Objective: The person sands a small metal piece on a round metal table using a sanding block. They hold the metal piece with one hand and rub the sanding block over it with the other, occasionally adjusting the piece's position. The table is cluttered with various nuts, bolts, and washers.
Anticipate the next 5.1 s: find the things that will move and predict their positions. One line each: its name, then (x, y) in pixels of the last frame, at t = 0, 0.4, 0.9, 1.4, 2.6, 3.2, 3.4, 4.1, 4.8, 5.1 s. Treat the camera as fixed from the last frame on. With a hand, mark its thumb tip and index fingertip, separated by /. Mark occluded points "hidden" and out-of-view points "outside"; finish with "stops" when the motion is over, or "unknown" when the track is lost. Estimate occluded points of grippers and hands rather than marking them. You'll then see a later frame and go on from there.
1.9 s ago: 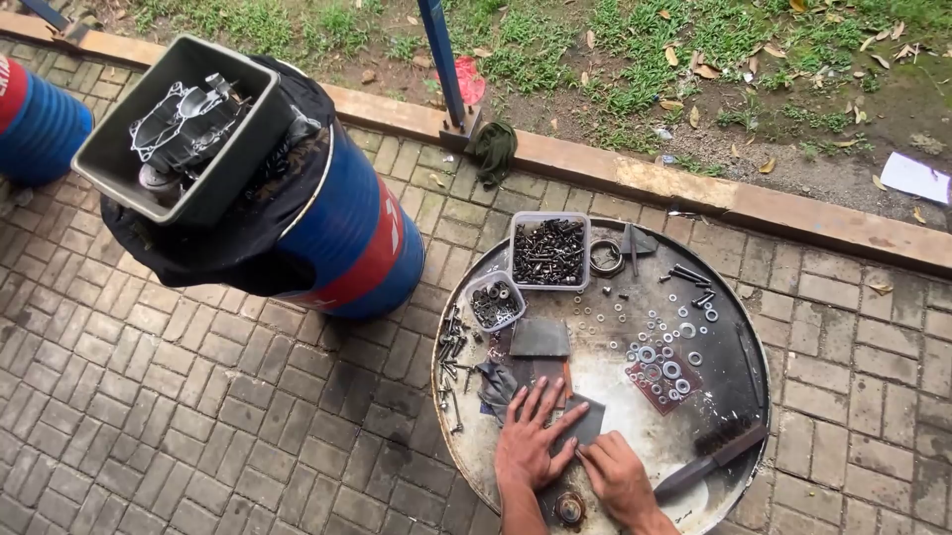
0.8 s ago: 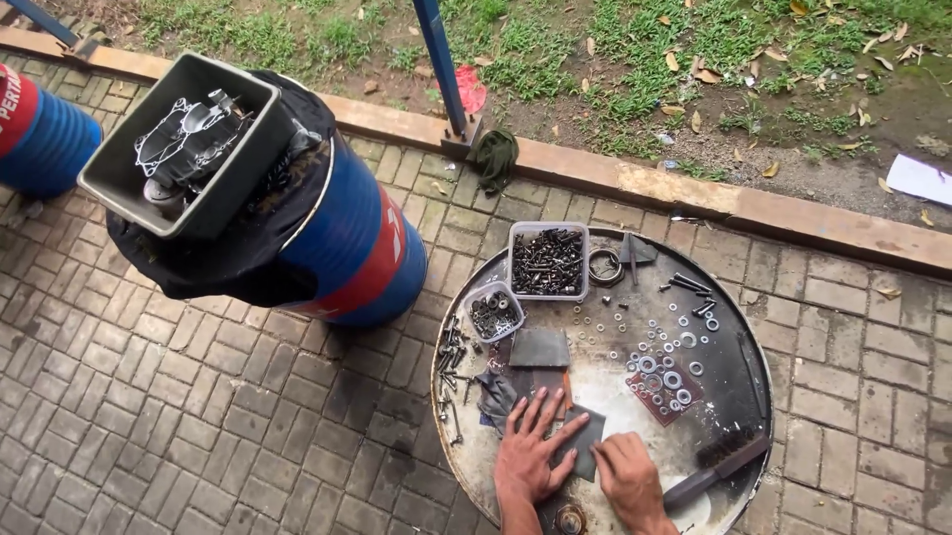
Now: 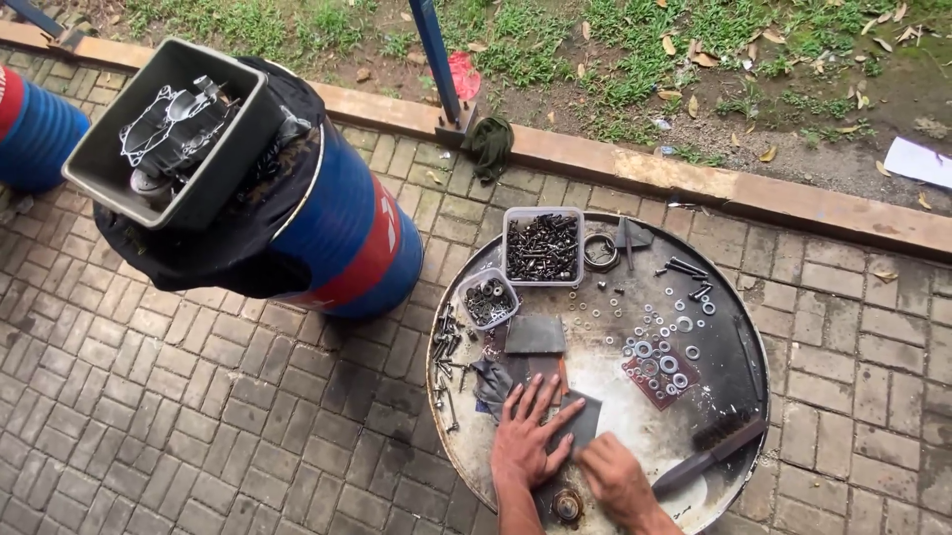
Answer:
left hand: (574, 435)/(580, 393) (574, 435)/(581, 394) (574, 436)/(579, 394) (574, 435)/(579, 394) (573, 432)/(585, 400) (572, 429)/(585, 397) (569, 434)/(581, 400) (563, 435)/(578, 405) (562, 446)/(535, 393) (561, 443)/(532, 391)
right hand: (576, 461)/(579, 462) (594, 432)/(593, 425) (570, 463)/(575, 465) (590, 431)/(588, 430) (581, 429)/(582, 427) (588, 424)/(589, 422) (587, 430)/(588, 427) (565, 434)/(574, 435) (563, 432)/(570, 422) (564, 435)/(574, 428)

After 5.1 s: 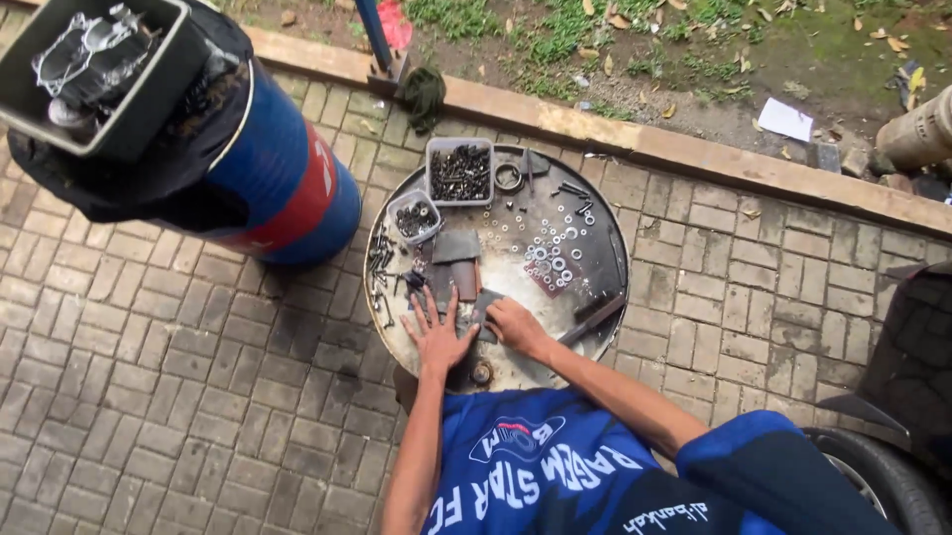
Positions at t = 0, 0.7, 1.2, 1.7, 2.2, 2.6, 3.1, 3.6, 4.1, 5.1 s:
right hand: (484, 324)/(491, 318) (497, 313)/(500, 309) (497, 330)/(500, 325) (494, 329)/(498, 325) (502, 312)/(506, 310) (494, 330)/(496, 328) (496, 323)/(498, 320) (494, 330)/(495, 327) (501, 309)/(506, 306) (500, 336)/(496, 324)

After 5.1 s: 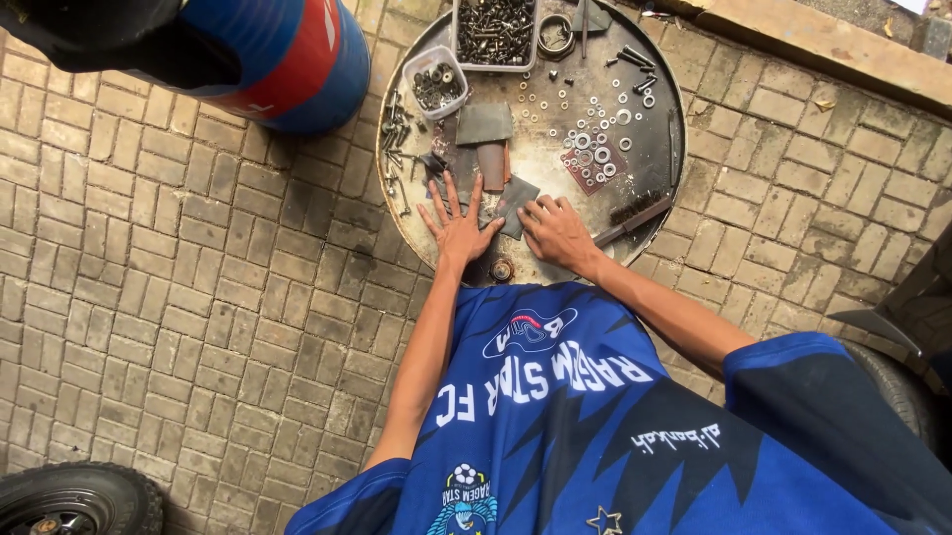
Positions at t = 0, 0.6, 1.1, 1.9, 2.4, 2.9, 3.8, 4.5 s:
left hand: (504, 218)/(480, 175) (505, 217)/(481, 176) (506, 216)/(482, 173) (500, 213)/(500, 183) (498, 222)/(495, 195) (494, 225)/(491, 197) (495, 226)/(490, 182) (497, 226)/(491, 182)
right hand: (526, 231)/(523, 217) (519, 234)/(523, 235) (515, 227)/(520, 229) (515, 213)/(523, 209) (488, 189)/(493, 184) (494, 159)/(500, 163) (504, 153)/(507, 146) (498, 160)/(501, 155)

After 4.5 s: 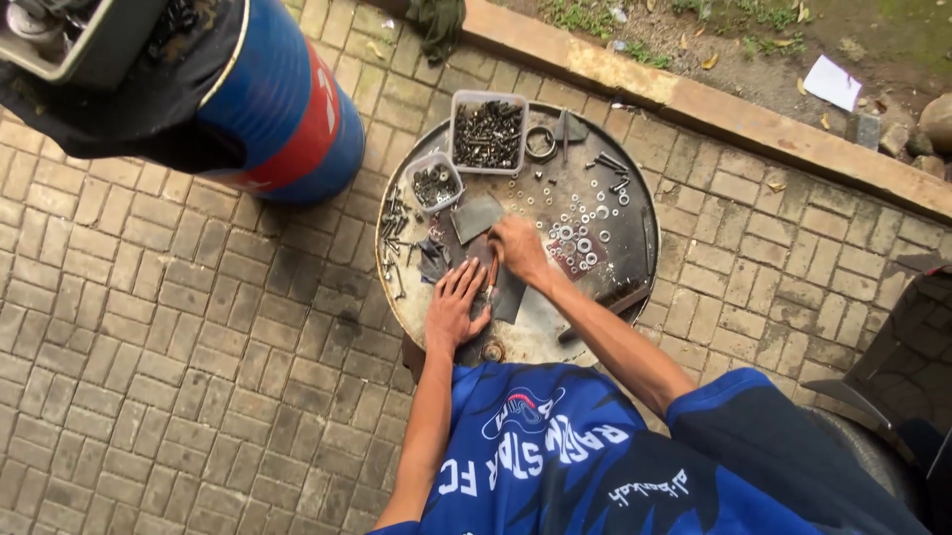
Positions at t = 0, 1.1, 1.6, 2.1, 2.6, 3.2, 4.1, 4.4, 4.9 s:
right hand: (490, 242)/(494, 238) (488, 281)/(484, 262) (483, 303)/(479, 274) (493, 286)/(491, 254) (490, 282)/(485, 244) (490, 275)/(482, 234) (491, 267)/(483, 233) (496, 267)/(490, 239) (495, 267)/(490, 248)

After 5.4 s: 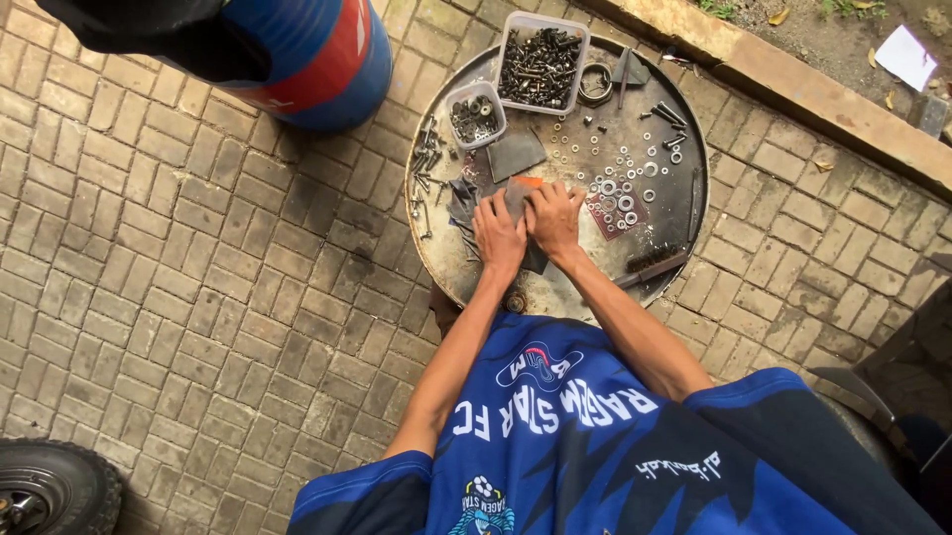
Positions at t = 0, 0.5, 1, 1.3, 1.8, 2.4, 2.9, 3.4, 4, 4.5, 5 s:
left hand: (523, 220)/(505, 191) (545, 228)/(528, 194) (524, 227)/(528, 198) (523, 228)/(527, 197) (523, 229)/(528, 198) (526, 235)/(523, 203) (521, 210)/(513, 193) (527, 202)/(507, 192) (512, 231)/(513, 215) stops
right hand: (525, 202)/(529, 202) (563, 196)/(566, 195) (533, 227)/(536, 198) (536, 233)/(539, 201) (524, 244)/(532, 207) (533, 230)/(538, 187) (531, 220)/(528, 201) (524, 249)/(525, 204) (520, 230)/(520, 194) (534, 226)/(517, 185) (539, 212)/(520, 181)

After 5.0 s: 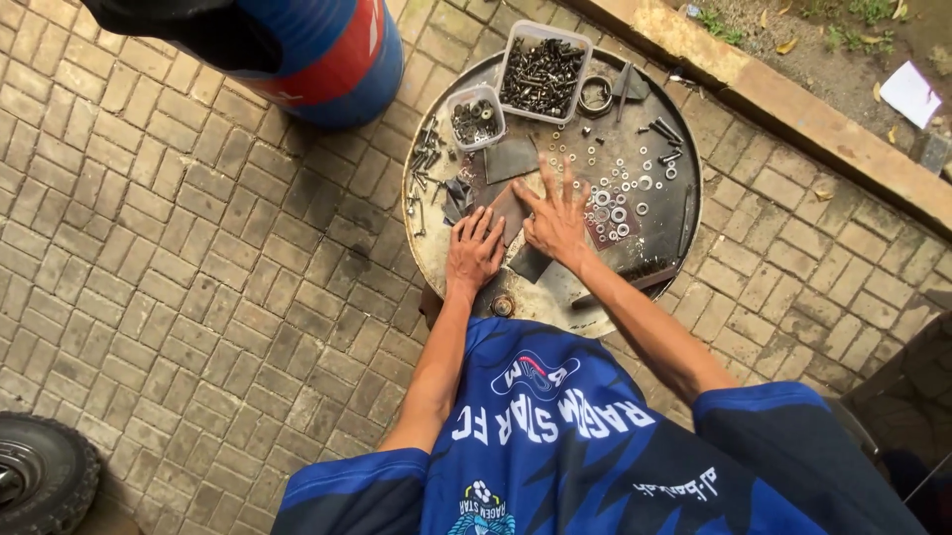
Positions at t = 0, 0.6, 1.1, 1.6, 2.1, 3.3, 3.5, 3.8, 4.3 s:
right hand: (533, 216)/(516, 184) (523, 226)/(501, 196) (536, 218)/(514, 186) (521, 246)/(497, 212) (526, 211)/(517, 184) (588, 227)/(589, 227) (636, 224)/(638, 226) (638, 218)/(642, 219) (668, 245)/(666, 243)

